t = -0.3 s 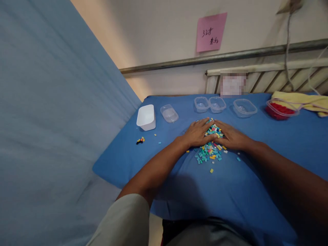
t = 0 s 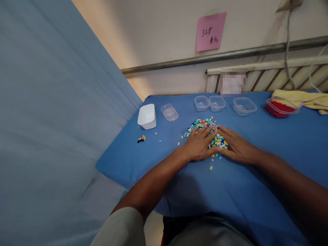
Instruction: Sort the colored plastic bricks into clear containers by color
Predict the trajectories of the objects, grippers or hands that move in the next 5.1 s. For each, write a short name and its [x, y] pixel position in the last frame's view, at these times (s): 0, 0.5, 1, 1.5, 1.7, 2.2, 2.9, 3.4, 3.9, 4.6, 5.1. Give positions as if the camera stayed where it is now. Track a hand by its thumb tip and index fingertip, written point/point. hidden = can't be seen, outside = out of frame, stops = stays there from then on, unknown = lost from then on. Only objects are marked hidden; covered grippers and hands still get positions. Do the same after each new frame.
pile of multicolored plastic bricks: [206, 138] [208, 140] [206, 139] [210, 139] [206, 139] [204, 137] [214, 135] [211, 133] [210, 136] stops
clear empty plastic container: [244, 107] [244, 107] [244, 107] [244, 107] [244, 107] [244, 107] [244, 107] [244, 107] [244, 107] [240, 103] [252, 119]
left hand: [223, 153]/[217, 131] [200, 145]/[198, 132] [164, 129]/[163, 127] [221, 145]/[220, 134] [212, 134]/[212, 126] [218, 141]/[215, 127] [215, 139]/[211, 125] [215, 124]/[211, 120] [192, 119]/[197, 118] [188, 117]/[195, 117] [193, 118]/[198, 119]
right hand: [217, 149]/[213, 130] [222, 162]/[218, 140] [221, 160]/[219, 140] [220, 158]/[215, 139] [210, 146]/[209, 130] [214, 139]/[213, 128] [232, 143]/[228, 126] [212, 137]/[209, 126] [233, 130]/[224, 125] [237, 108]/[246, 104] [269, 138]/[279, 124]

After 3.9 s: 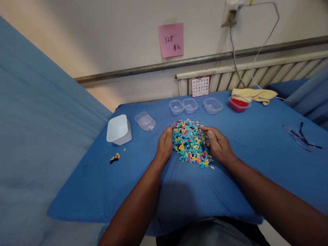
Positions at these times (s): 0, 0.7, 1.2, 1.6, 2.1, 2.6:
pile of multicolored plastic bricks: [190, 142] [191, 142] [191, 142] [187, 138] [190, 136] [189, 135]
clear empty plastic container: [213, 106] [211, 105] [222, 119] stops
left hand: [170, 128]/[175, 126] [166, 126]/[174, 125] [171, 127]/[176, 126] [218, 176]/[219, 171] [201, 145]/[199, 135] [208, 141]/[203, 129]
right hand: [208, 133]/[201, 129] [209, 110]/[215, 105] [238, 133]/[243, 120] [242, 149]/[238, 145] stops

